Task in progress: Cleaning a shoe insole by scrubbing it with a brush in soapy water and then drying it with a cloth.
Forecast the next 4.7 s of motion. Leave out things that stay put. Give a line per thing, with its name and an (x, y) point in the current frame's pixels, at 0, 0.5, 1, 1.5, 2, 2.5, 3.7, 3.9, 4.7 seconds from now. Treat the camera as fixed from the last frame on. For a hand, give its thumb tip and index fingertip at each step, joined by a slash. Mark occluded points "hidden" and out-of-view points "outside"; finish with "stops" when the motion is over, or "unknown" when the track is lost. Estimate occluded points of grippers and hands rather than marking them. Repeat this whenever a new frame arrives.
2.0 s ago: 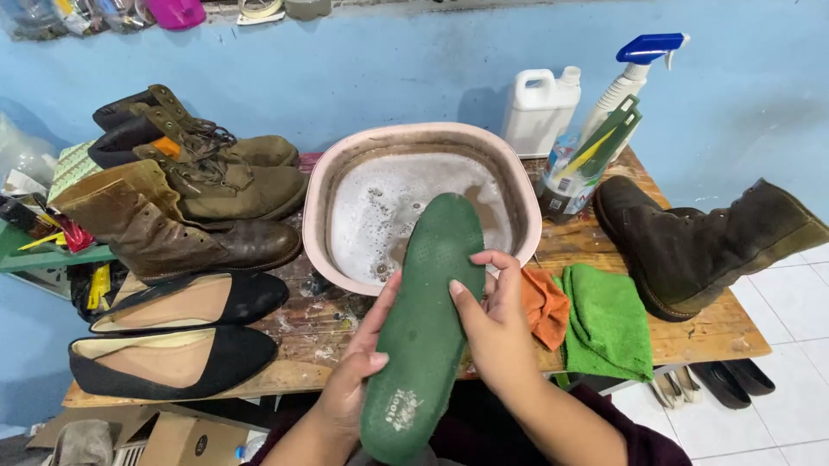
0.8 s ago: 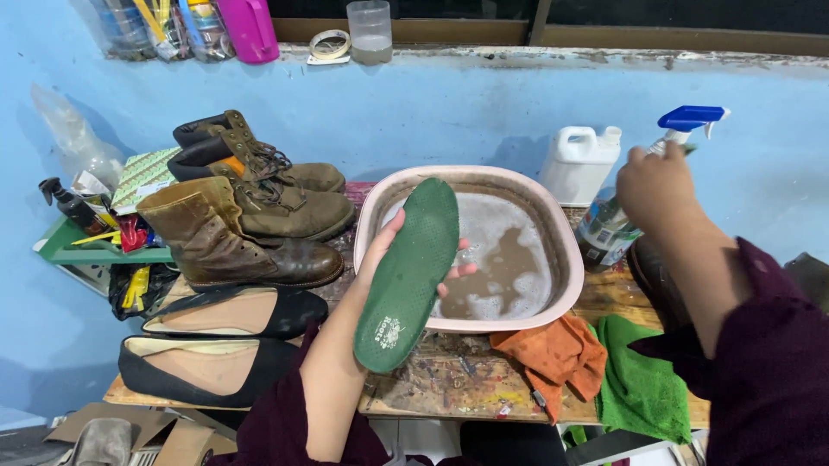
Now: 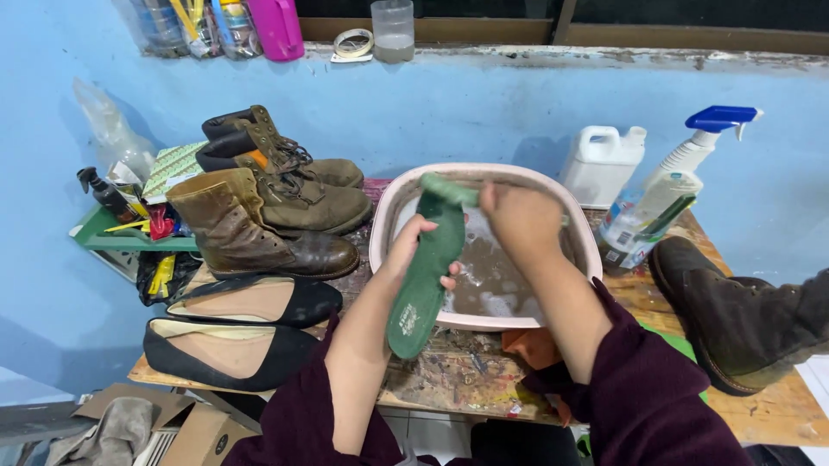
green shoe insole: (426, 272) (427, 275) (430, 272) (416, 261) (420, 269) (418, 270) (396, 259) (391, 261) (399, 258)
light green scrubbing brush: (482, 198) (488, 203) (493, 203) (487, 209) (495, 173) (488, 138) (503, 180) (508, 196) (507, 206)
left hand: (437, 226)/(461, 232) (443, 228)/(458, 236) (447, 229)/(472, 231) (421, 221)/(449, 230) (450, 225)/(467, 245) (436, 224)/(452, 243) (394, 218)/(441, 213) (386, 220)/(438, 210) (391, 213)/(429, 203)
right hand: (485, 187)/(495, 215) (499, 188)/(505, 217) (498, 191)/(504, 218) (490, 194)/(496, 218) (474, 198)/(478, 196) (481, 163)/(480, 177) (499, 205)/(507, 210) (513, 224)/(514, 217) (519, 233)/(520, 220)

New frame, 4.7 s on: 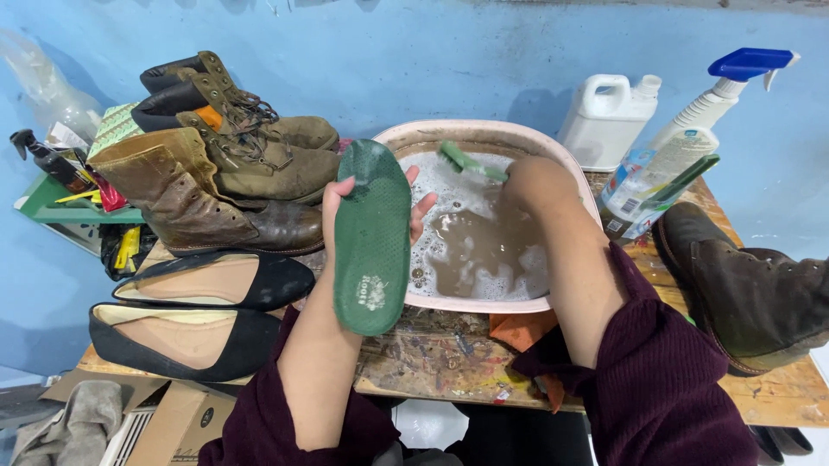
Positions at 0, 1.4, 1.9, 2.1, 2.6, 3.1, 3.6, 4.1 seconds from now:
light green scrubbing brush: (495, 175) (663, 111) (458, 162) (447, 192) (451, 183) (452, 207) (456, 193) (470, 161)
left hand: (359, 186)/(406, 172) (378, 169)/(443, 194) (367, 181)/(421, 187) (369, 183)/(427, 193) (372, 181)/(428, 191) (367, 177)/(425, 177) (357, 182)/(420, 181) (366, 181)/(435, 178)
right hand: (508, 204)/(510, 189) (677, 120)/(672, 119) (459, 145)/(476, 173) (438, 176)/(459, 196) (447, 166)/(467, 190) (440, 190)/(465, 207) (448, 181)/(468, 203) (472, 141)/(485, 179)

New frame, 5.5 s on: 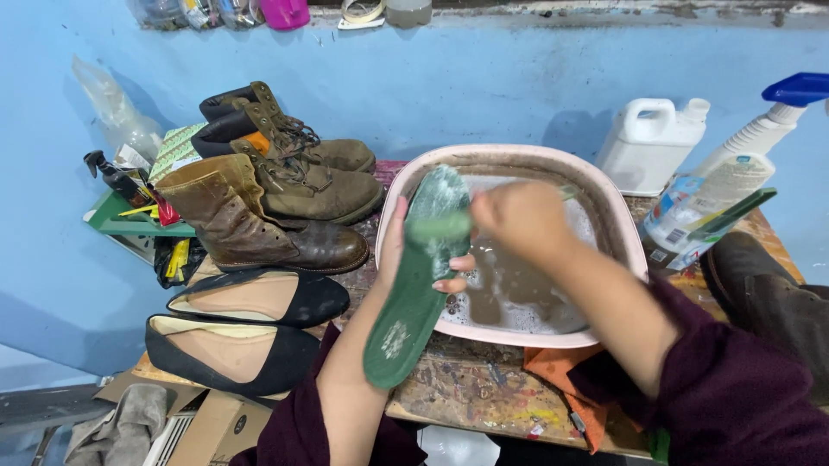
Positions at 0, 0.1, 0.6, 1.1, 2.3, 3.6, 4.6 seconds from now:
green shoe insole: (417, 277) (413, 272) (409, 273) (414, 266) (462, 218) (441, 196) (447, 211)
light green scrubbing brush: (479, 216) (490, 200) (469, 232) (501, 187) (571, 122) (686, 197) (497, 179)
left hand: (404, 200)/(471, 217) (400, 197)/(471, 214) (398, 202)/(465, 210) (406, 203)/(469, 204) (431, 222)/(495, 212) (403, 190)/(473, 196) (401, 187)/(474, 214)
right hand: (477, 204)/(500, 226) (487, 184)/(505, 213) (462, 211)/(485, 237) (500, 167)/(516, 202) (545, 144)/(581, 129) (711, 187)/(727, 218) (497, 156)/(514, 192)

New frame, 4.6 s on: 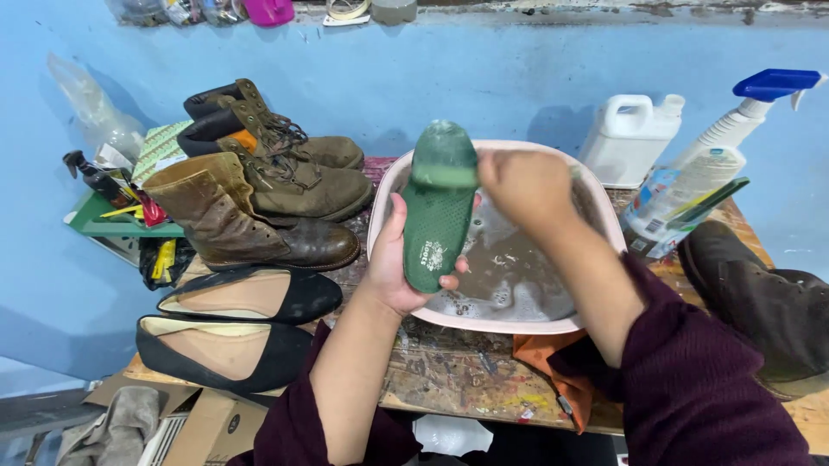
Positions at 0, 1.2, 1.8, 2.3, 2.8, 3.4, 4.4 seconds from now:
green shoe insole: (438, 208) (456, 190) (473, 197) (467, 209) (479, 196) (475, 203) (483, 223)
light green scrubbing brush: (486, 176) (560, 161) (524, 203) (501, 252) (555, 197) (562, 196) (532, 228)
left hand: (393, 185)/(464, 210) (438, 216)/(469, 218) (440, 216)/(487, 223) (437, 211)/(482, 223) (449, 210)/(492, 225) (447, 218)/(475, 230) (447, 216)/(499, 238)
right hand: (485, 153)/(502, 188) (551, 138)/(572, 166) (515, 178)/(534, 201) (481, 230)/(509, 242) (547, 166)/(566, 191) (548, 171)/(574, 196) (526, 201)/(547, 225)

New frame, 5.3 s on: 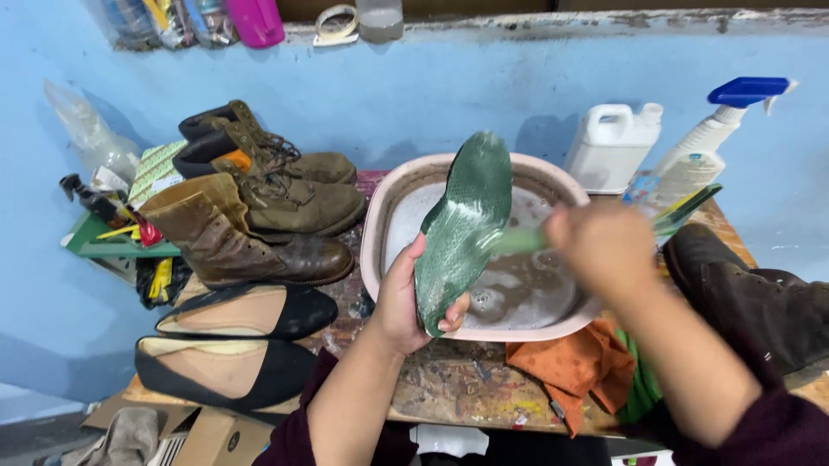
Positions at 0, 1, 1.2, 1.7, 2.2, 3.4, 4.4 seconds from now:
green shoe insole: (462, 232) (423, 228) (416, 241) (444, 249) (443, 260) (450, 267) (454, 273)
light green scrubbing brush: (557, 236) (534, 258) (539, 264) (717, 164) (644, 185) (517, 212) (562, 204)
left hand: (419, 225)/(472, 258) (412, 262)/(432, 224) (384, 236)/(429, 216) (415, 216)/(467, 213) (414, 220)/(475, 219) (429, 224)/(476, 235) (436, 232)/(494, 240)
right hand: (555, 217)/(574, 239) (522, 268)/(521, 253) (554, 268)/(555, 272) (745, 178)/(742, 187) (670, 181)/(672, 208) (518, 197)/(533, 227) (559, 188)/(575, 213)

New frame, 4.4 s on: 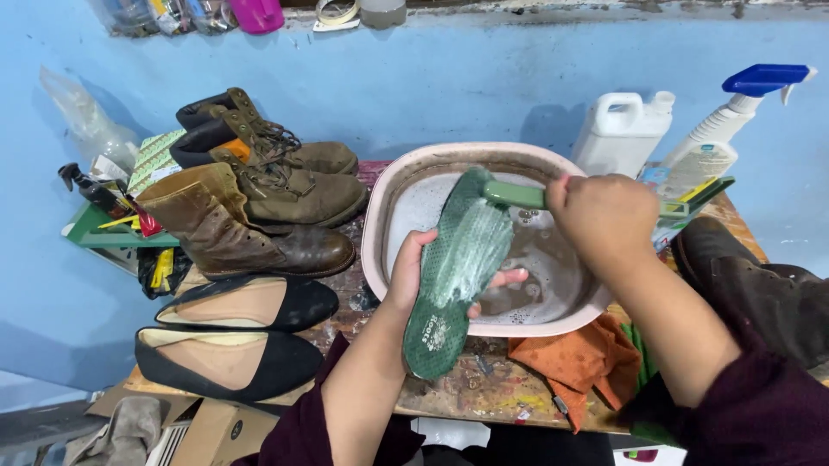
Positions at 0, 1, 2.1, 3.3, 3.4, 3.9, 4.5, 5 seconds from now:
light green scrubbing brush: (570, 201) (571, 199) (477, 262) (479, 292) (483, 287) (492, 263) (493, 279) (497, 289)
left hand: (441, 229)/(499, 237) (435, 242)/(489, 257) (433, 237)/(453, 244) (428, 232)/(433, 242) (443, 236)/(454, 251) (442, 234)/(446, 240) (437, 237)/(446, 243) (429, 233)/(436, 238)
right hand: (567, 184)/(583, 210) (564, 178)/(581, 212) (453, 243)/(479, 265) (451, 281)/(475, 289) (457, 279)/(486, 279) (475, 242)/(496, 251) (466, 270)/(494, 274) (476, 266)/(500, 284)

